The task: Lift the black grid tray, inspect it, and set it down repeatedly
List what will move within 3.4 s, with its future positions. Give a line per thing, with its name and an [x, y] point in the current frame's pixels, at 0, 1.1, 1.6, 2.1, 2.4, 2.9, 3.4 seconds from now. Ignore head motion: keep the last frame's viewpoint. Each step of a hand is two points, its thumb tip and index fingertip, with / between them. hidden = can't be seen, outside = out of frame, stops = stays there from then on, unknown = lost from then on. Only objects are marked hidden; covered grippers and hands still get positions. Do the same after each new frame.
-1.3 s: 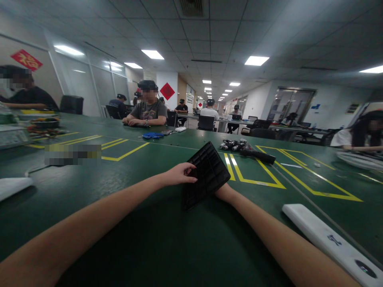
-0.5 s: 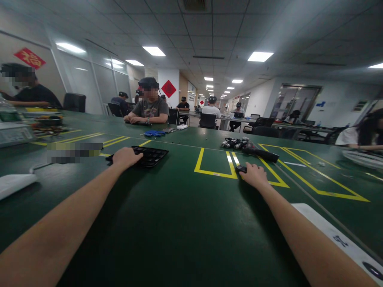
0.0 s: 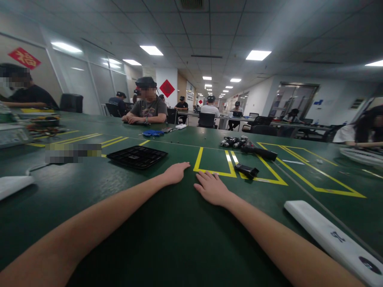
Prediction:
black grid tray: [138, 157] [138, 157] [142, 158] [176, 164] [202, 169] [200, 174] [205, 175]
small black plastic handle piece: [247, 171] [243, 168] [245, 168] [228, 167] hidden hidden hidden
left hand: [183, 169]/[191, 166] [181, 170]/[183, 173] [140, 148]/[138, 148] unknown
right hand: [194, 184]/[196, 173] [238, 170]/[240, 167] [238, 170]/[241, 165] [227, 171]/[229, 159] [208, 178]/[204, 169] [205, 182]/[202, 168] [202, 181]/[194, 175]

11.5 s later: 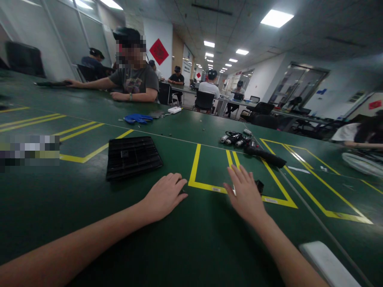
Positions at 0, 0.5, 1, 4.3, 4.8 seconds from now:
black grid tray: [133, 157] [133, 157] [133, 158] [207, 217] [207, 217]
small black plastic handle piece: [257, 187] [248, 183] [245, 182] hidden hidden
left hand: [185, 196]/[189, 184] [169, 168]/[167, 171] [130, 159]/[125, 155] [184, 202]/[187, 201] [182, 198]/[184, 193]
right hand: [226, 185]/[228, 170] [236, 185]/[240, 174] [243, 185]/[247, 175] unknown

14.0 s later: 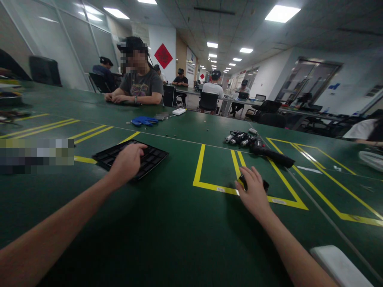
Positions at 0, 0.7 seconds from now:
left hand: [141, 153]/[147, 150] [197, 236]/[208, 209]

